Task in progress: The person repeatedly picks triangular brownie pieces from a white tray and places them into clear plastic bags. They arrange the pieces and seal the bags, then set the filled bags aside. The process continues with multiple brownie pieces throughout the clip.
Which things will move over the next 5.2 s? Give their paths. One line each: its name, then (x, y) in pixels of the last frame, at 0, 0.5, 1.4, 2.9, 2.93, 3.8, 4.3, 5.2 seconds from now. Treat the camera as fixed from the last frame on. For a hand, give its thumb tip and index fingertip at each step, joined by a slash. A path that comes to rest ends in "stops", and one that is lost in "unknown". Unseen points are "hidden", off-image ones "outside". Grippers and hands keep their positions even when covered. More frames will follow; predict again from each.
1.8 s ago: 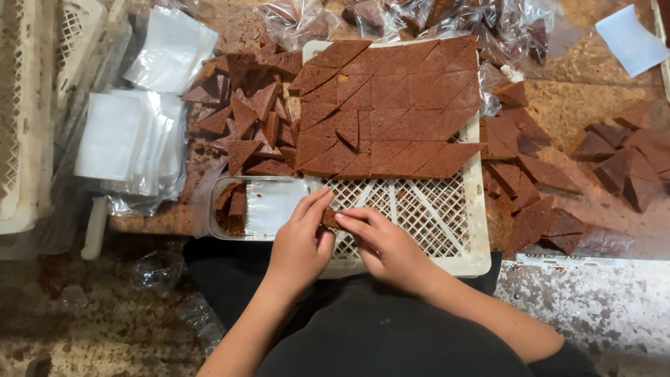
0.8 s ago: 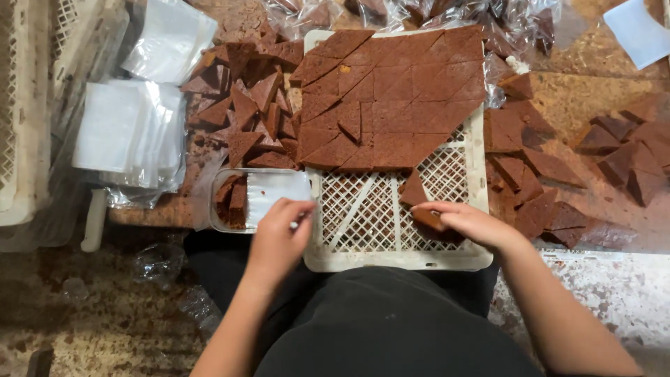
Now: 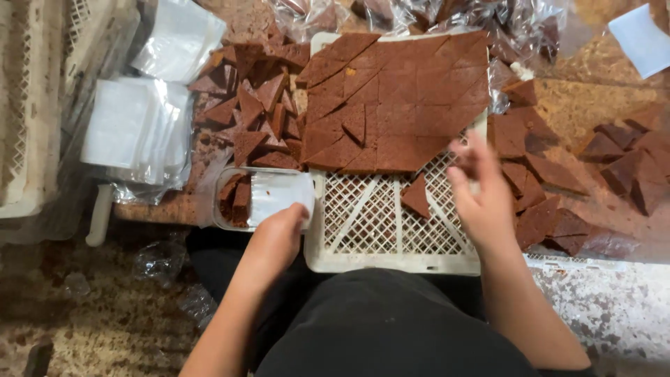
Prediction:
triangular brownie piece: (416, 196) (368, 215) hidden hidden hidden hidden hidden hidden
triangular brownie piece: hidden (425, 156) (405, 177) hidden hidden hidden hidden hidden
triangular brownie piece: hidden hidden (395, 148) (393, 163) (394, 164) (420, 193) (365, 216) hidden
triangular brownie piece: hidden hidden hidden hidden hidden (406, 214) (421, 216) (409, 217)
clear plastic bag: hidden hidden hidden hidden hidden (301, 189) (350, 204) hidden
left hand: (302, 226)/(306, 219) (335, 235)/(348, 203) (300, 218)/(302, 211) outside outside (308, 208)/(298, 204) (346, 216)/(357, 182) (305, 217)/(318, 203)
right hand: (454, 171)/(467, 130) (383, 229)/(368, 211) (419, 202)/(423, 184) (386, 183)/(398, 157) (385, 185)/(398, 160) (417, 211)/(428, 191) (378, 237)/(357, 210) (410, 232)/(402, 207)

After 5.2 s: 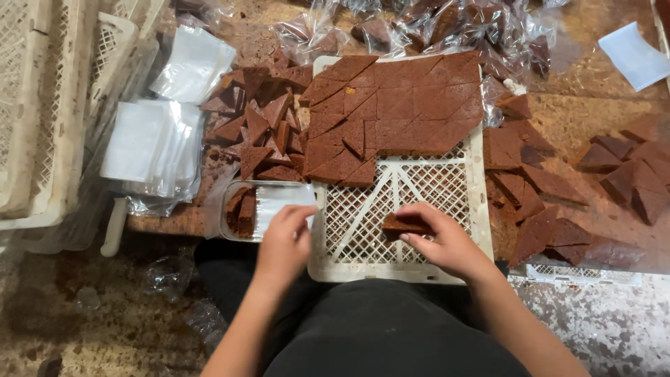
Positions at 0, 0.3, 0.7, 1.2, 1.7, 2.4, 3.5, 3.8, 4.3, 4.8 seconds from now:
triangular brownie piece: (361, 174) (361, 174) (355, 170) (349, 165) (361, 217) hidden hidden hidden hidden hidden
triangular brownie piece: hidden hidden hidden hidden hidden hidden (363, 222) (362, 221) (356, 204) (352, 232)
clear plastic bag: (304, 207) (335, 189) hidden hidden hidden hidden hidden hidden hidden hidden
clear plastic bag: hidden hidden hidden (300, 203) (324, 187) hidden hidden hidden hidden hidden
clear plastic bag: hidden hidden hidden hidden hidden (315, 198) (300, 207) stops
left hand: (305, 225)/(317, 212) (358, 234)/(373, 208) (306, 236)/(306, 231) (306, 230)/(307, 218) (348, 234)/(364, 203) (310, 227)/(300, 210) (297, 212)/(292, 210) (301, 208)/(303, 211) (303, 224)/(304, 220) (298, 209)/(300, 201)
right hand: (405, 239)/(398, 214) (374, 242)/(363, 228) (346, 175)/(312, 144) (361, 179)/(364, 163) (361, 231)/(355, 206) (341, 196)/(333, 190) (373, 240)/(379, 221) (372, 236)/(377, 220) (369, 222)/(361, 208) (368, 241)/(353, 231)

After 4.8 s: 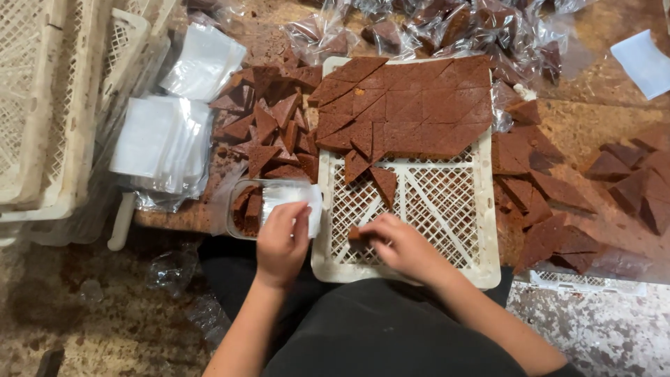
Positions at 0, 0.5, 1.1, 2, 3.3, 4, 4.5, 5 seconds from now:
triangular brownie piece: (358, 235) (354, 203) hidden hidden hidden hidden hidden hidden
triangular brownie piece: (355, 165) (355, 165) (364, 170) (343, 220) (342, 246) (346, 226) (403, 209) (403, 209)
clear plastic bag: (308, 207) (360, 205) hidden hidden hidden hidden hidden hidden
clear plastic bag: hidden hidden hidden hidden (292, 211) (345, 219) (416, 187) (469, 144)
left hand: (305, 210)/(308, 203) (363, 267)/(386, 243) (305, 231)/(312, 224) (323, 226)/(339, 191) (276, 214)/(286, 204) (328, 246)/(352, 211) (309, 226)/(309, 209) (317, 219)/(309, 220)
right hand: (374, 245)/(359, 234) (367, 222)/(367, 195) (359, 196)/(361, 184) (363, 241)/(348, 221) (349, 225)/(359, 208) (349, 241)/(343, 231) (443, 183)/(435, 148) (452, 172)/(444, 162)

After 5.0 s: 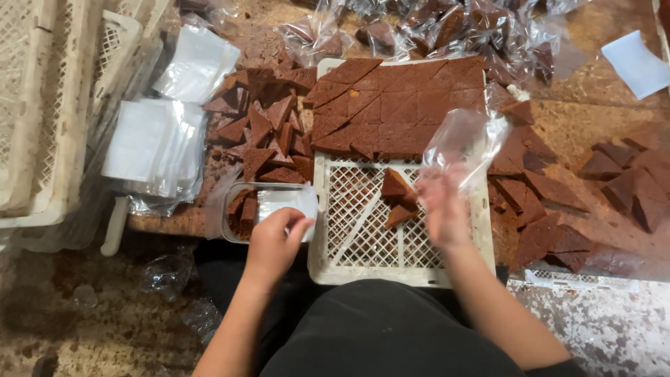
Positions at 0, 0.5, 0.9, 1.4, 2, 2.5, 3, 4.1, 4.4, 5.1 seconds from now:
triangular brownie piece: (395, 185) (395, 185) (398, 181) (284, 253) (386, 32) hidden hidden hidden hidden hidden
triangular brownie piece: (401, 215) (401, 215) (401, 215) (401, 215) (401, 215) (446, 186) (361, 223) hidden hidden hidden
diamond-shaped brownie piece: hidden hidden hidden hidden hidden hidden hidden hidden (444, 162) (407, 202)
clear plastic bag: (464, 147) (436, 231) (436, 231) hidden hidden hidden hidden hidden hidden hidden
clear plastic bag: hidden hidden hidden (355, 227) (398, 52) hidden hidden hidden hidden hidden
clear plastic bag: hidden hidden hidden hidden hidden hidden hidden (300, 214) (299, 209) (350, 217)
left hand: (313, 220)/(304, 222) (293, 221)/(310, 202) (340, 237)/(353, 223) (347, 245)/(361, 220) (310, 234)/(309, 219) (309, 227)/(314, 217) (347, 232)/(363, 197) (296, 230)/(303, 217) (298, 224)/(302, 222) (359, 243)/(357, 236)
right hand: (447, 174)/(439, 164) (350, 255)/(343, 228) (410, 199)/(420, 170) (376, 229)/(378, 208) (413, 194)/(415, 143) (436, 194)/(443, 180) (390, 245)/(364, 227) (440, 105)/(454, 78) (445, 134)/(468, 106) (454, 189)/(460, 175)

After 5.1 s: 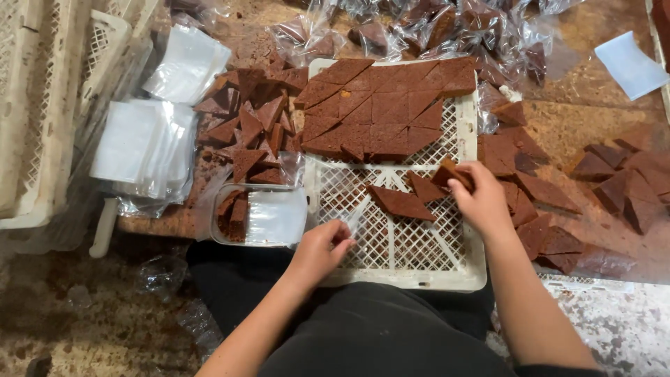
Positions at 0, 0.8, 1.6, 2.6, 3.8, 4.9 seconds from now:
triangular brownie piece: (450, 175) (372, 236) hidden hidden hidden hidden
diamond-shaped brownie piece: (401, 203) (401, 203) (401, 203) (381, 233) hidden hidden
triangular brownie piece: (424, 187) (424, 187) (427, 192) (393, 200) (381, 179) (410, 210)
clear plastic bag: (343, 218) (365, 231) hidden hidden hidden hidden
left hand: (352, 244)/(350, 236) (356, 239)/(375, 213) (356, 237)/(349, 233) (348, 241)/(357, 206) (289, 230)/(291, 221) (341, 240)/(355, 214)
right hand: (447, 189)/(453, 175) (388, 254)/(370, 232) (423, 214)/(436, 188) (396, 242)/(390, 233) (396, 209)/(390, 174) (363, 228)/(363, 212)

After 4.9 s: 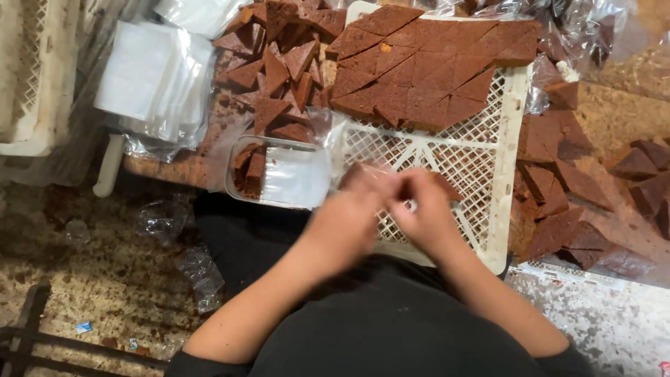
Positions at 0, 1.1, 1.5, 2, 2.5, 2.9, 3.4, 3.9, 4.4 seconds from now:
triangular brownie piece: (445, 188) (426, 188) (428, 181) (397, 174) (424, 127) hidden hidden hidden hidden
triangular brownie piece: (388, 113) (388, 113) (388, 113) (388, 113) (384, 112) (380, 110) (361, 157) hidden hidden
triangular brownie piece: (464, 110) (464, 110) (464, 110) (464, 110) (464, 110) (464, 110) (464, 110) (454, 114) (376, 187)
clear plastic bag: hidden hidden (305, 178) (314, 174) (411, 148) hidden hidden hidden hidden
clear plastic bag: hidden hidden hidden hidden hidden (314, 175) (367, 153) hidden hidden
clear plastic bag: hidden hidden hidden hidden hidden hidden hidden (311, 174) (364, 179)
left hand: (368, 212)/(387, 186) (272, 175)/(278, 162) (293, 181)/(294, 175) (315, 196)/(329, 157) (339, 183)/(345, 168) (314, 187)/(323, 179) (383, 193)/(413, 165) (319, 190)/(317, 190) (359, 192)/(379, 157)
right hand: (390, 202)/(393, 184) (424, 200)/(441, 188) (435, 188)/(443, 173) (415, 197)/(412, 174) (409, 164)/(403, 133) (382, 129)/(377, 97) (394, 194)/(401, 163) (454, 131)/(464, 98) (384, 203)/(376, 184)

